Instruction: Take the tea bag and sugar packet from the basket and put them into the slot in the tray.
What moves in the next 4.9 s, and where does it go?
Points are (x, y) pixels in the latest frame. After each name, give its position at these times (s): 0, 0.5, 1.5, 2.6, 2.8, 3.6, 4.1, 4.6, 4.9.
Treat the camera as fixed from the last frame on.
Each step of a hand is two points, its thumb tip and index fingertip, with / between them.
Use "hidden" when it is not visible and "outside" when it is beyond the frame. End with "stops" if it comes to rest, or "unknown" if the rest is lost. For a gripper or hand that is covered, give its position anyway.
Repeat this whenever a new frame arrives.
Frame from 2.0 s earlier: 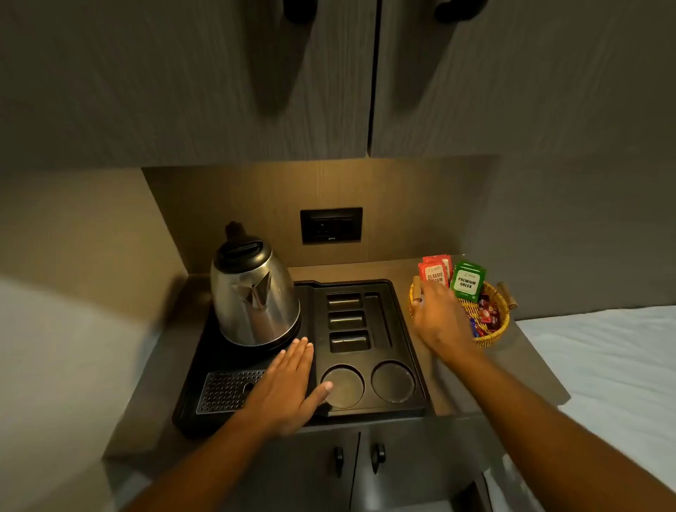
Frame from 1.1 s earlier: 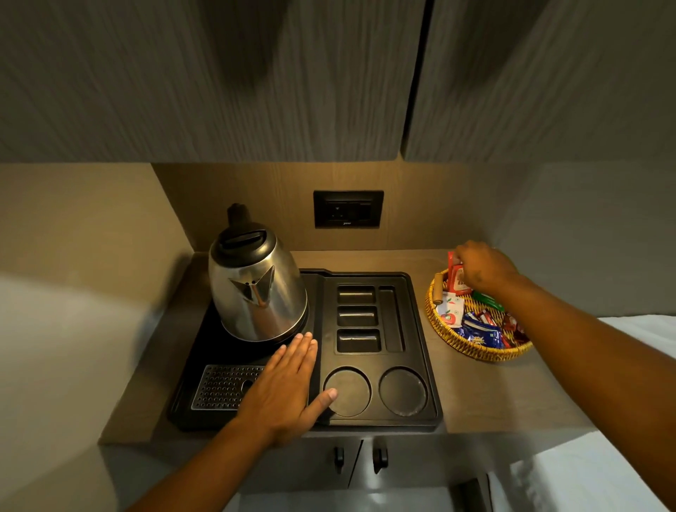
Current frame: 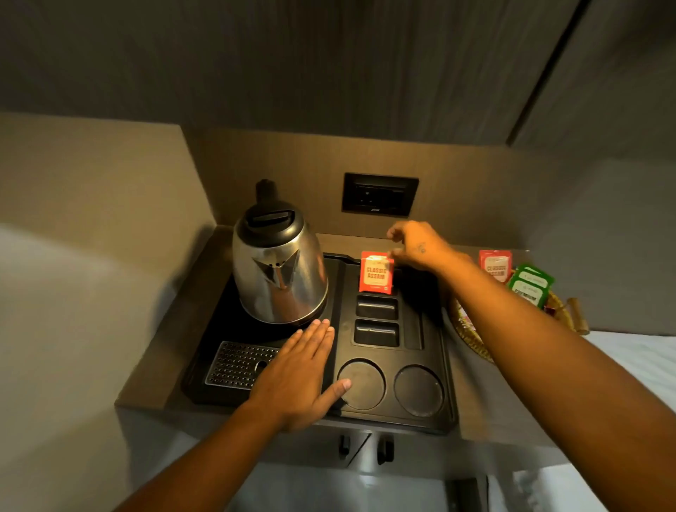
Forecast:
green Premium Green tea bag: (528, 289) (523, 291) (526, 291) (373, 296) stops
white sugar packet: (470, 314) (470, 314) (470, 314) (470, 314) (470, 314) (403, 315) (376, 328) stops
right hand: (391, 255)/(388, 240) (515, 310)/(530, 274) (526, 286)/(528, 279) (430, 268)/(426, 260) (486, 311)/(482, 294) (409, 312)/(406, 310) (485, 340)/(493, 321) (491, 346)/(503, 338) (492, 346)/(502, 339)

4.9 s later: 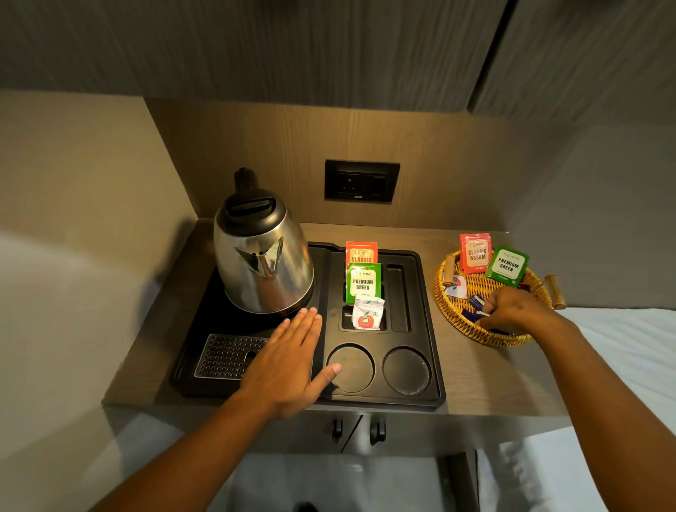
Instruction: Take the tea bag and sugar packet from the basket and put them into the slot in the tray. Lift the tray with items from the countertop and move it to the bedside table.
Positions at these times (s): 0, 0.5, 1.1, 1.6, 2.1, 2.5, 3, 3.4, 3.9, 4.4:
red Classic Assam tea bag: (361, 253) (361, 253) (361, 253) (361, 253) (361, 253) (361, 253) (361, 253) (361, 253) (353, 257) (431, 251)
green Premium Green tea bag: (363, 282) (363, 282) (363, 282) (363, 282) (363, 282) (363, 282) (363, 282) (363, 282) (355, 286) (427, 290)
white sugar packet: (368, 314) (368, 314) (368, 314) (368, 314) (368, 314) (368, 314) (368, 314) (368, 314) (359, 318) (429, 337)
blue sachet: (476, 307) (477, 310) (391, 269) (392, 280) (392, 280) (392, 280) (392, 280) (392, 280) (385, 283) (468, 290)
red stick sachets: (506, 313) (506, 313) (506, 313) (500, 307) (504, 277) (403, 307) (398, 310) (398, 310) (392, 315) (480, 342)
black tray: (320, 322) (320, 322) (320, 322) (320, 322) (320, 322) (320, 322) (320, 322) (324, 329) (311, 325) (358, 328)
steel electric kettle: (263, 254) (263, 254) (263, 254) (263, 254) (263, 254) (263, 254) (263, 254) (263, 254) (255, 254) (298, 239)
left hand: (339, 362)/(320, 311) (339, 363)/(320, 311) (339, 362)/(320, 312) (339, 362)/(320, 310) (339, 364)/(322, 312) (338, 364)/(321, 314) (273, 333)/(269, 315) (210, 286)/(200, 302) (200, 282)/(189, 303) (231, 276)/(227, 296)
right hand: (480, 325)/(489, 318) (482, 322)/(483, 309) (390, 274)/(398, 268) (503, 311)/(511, 303) (490, 289)/(500, 296) (389, 305)/(407, 305) (418, 310)/(425, 325) (422, 303)/(423, 328) (418, 306)/(419, 327) (524, 339)/(517, 356)

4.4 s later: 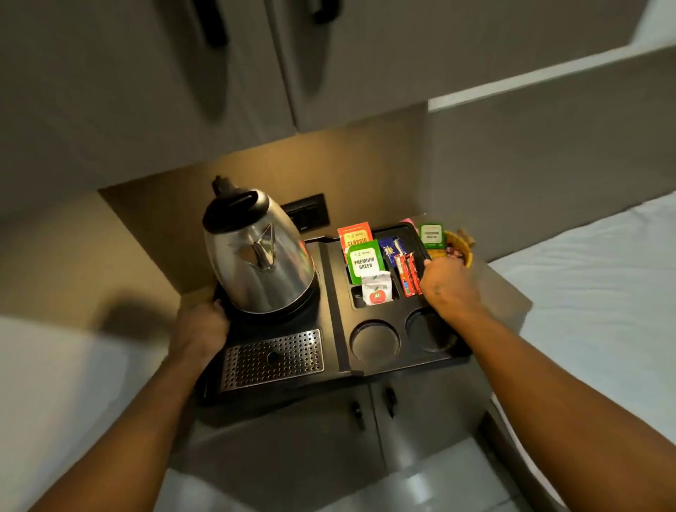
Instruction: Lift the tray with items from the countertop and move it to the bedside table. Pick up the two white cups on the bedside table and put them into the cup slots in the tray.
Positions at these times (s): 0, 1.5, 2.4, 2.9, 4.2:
red Classic Assam tea bag: (356, 234) hidden outside outside outside
green Premium Green tea bag: (364, 261) hidden outside outside outside
white sugar packet: (377, 288) hidden outside outside outside
blue sachet: (392, 250) hidden outside outside outside
red stick sachets: (408, 274) hidden outside outside outside
black tray: (332, 311) outside outside outside outside
steel electric kettle: (259, 253) hidden outside outside outside
left hand: (221, 307)/(223, 324) outside outside outside outside

